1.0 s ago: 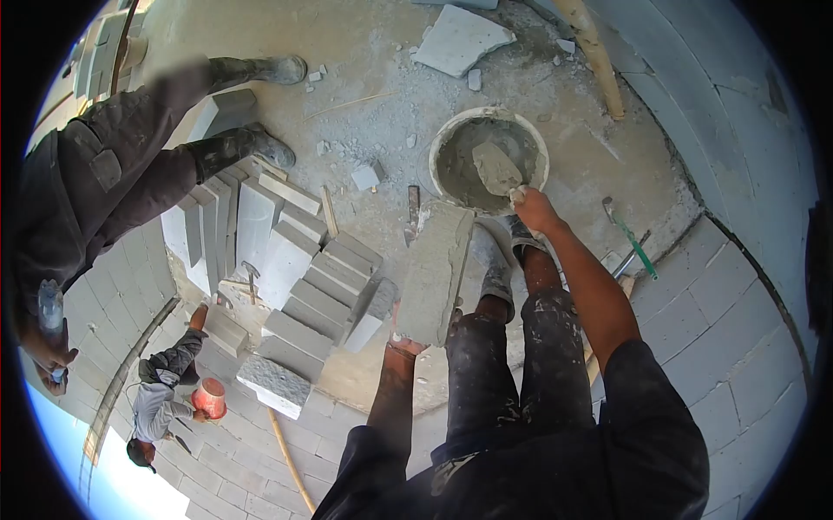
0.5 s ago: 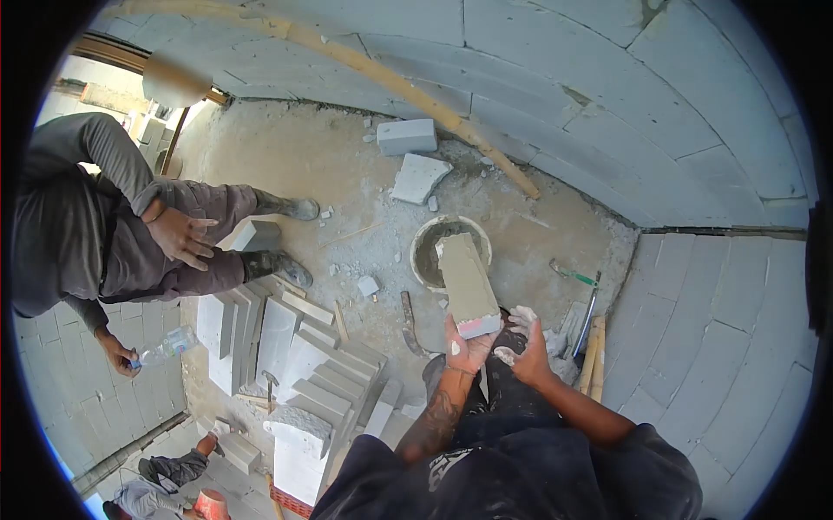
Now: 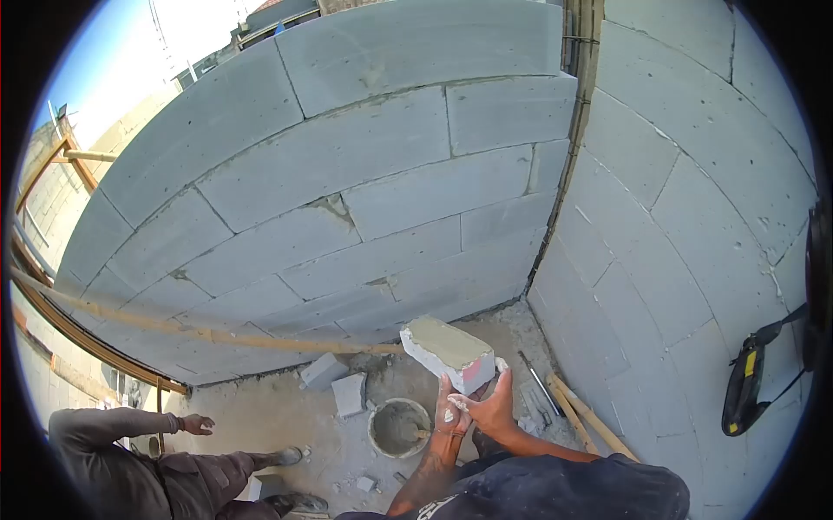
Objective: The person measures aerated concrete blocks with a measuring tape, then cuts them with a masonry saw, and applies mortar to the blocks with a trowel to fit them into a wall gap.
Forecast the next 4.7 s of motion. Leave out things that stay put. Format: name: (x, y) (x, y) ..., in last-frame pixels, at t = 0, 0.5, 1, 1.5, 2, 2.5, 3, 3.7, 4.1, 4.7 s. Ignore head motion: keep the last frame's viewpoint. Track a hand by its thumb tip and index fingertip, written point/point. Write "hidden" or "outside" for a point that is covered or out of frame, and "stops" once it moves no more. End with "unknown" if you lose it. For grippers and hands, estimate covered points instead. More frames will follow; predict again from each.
small cut concrete block with mortar: (448, 352) (568, 209) (601, 147) (580, 108) (589, 87) (598, 36) (582, 27) (568, 37) (564, 39) (561, 41)
left hand: (440, 374)/(461, 359) (565, 234)/(576, 230) (551, 230)/(537, 213) (586, 98)/(563, 76) (589, 72)/(569, 57) (601, 10)/(584, 2) (593, 3)/outside (579, 10)/(563, 6) (577, 14)/(559, 9) (567, 17)/(550, 6)
right hand: (454, 396)/(494, 363) (599, 230)/(613, 203) (621, 139)/(622, 117) (586, 103)/(592, 80) (595, 69)/(599, 63) (605, 68)/(614, 59) (582, 63)/(594, 57) (571, 69)/(575, 66) stops

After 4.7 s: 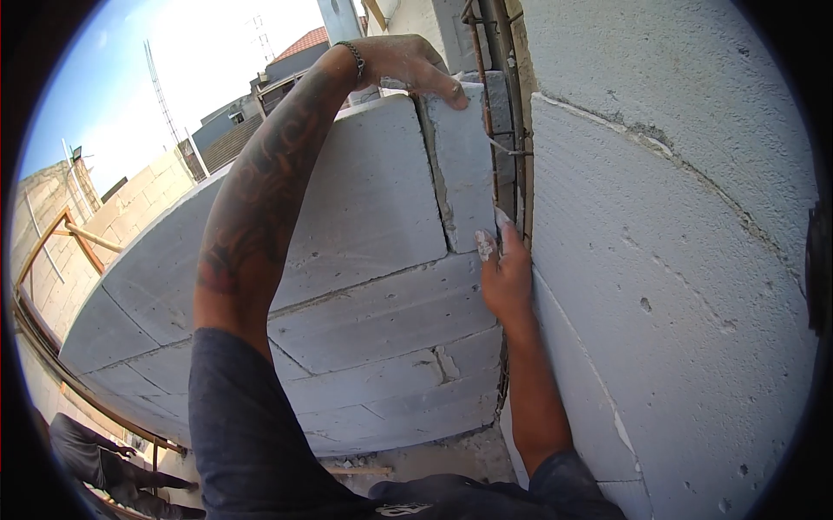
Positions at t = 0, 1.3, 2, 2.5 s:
left hand: (457, 111)/(438, 85) (455, 103)/(438, 89) (454, 107)/(433, 92) (472, 72)/(410, 84)
right hand: (483, 234)/(494, 214) (503, 259)/(500, 219) (492, 253)/(494, 222) (489, 244)/(496, 216)

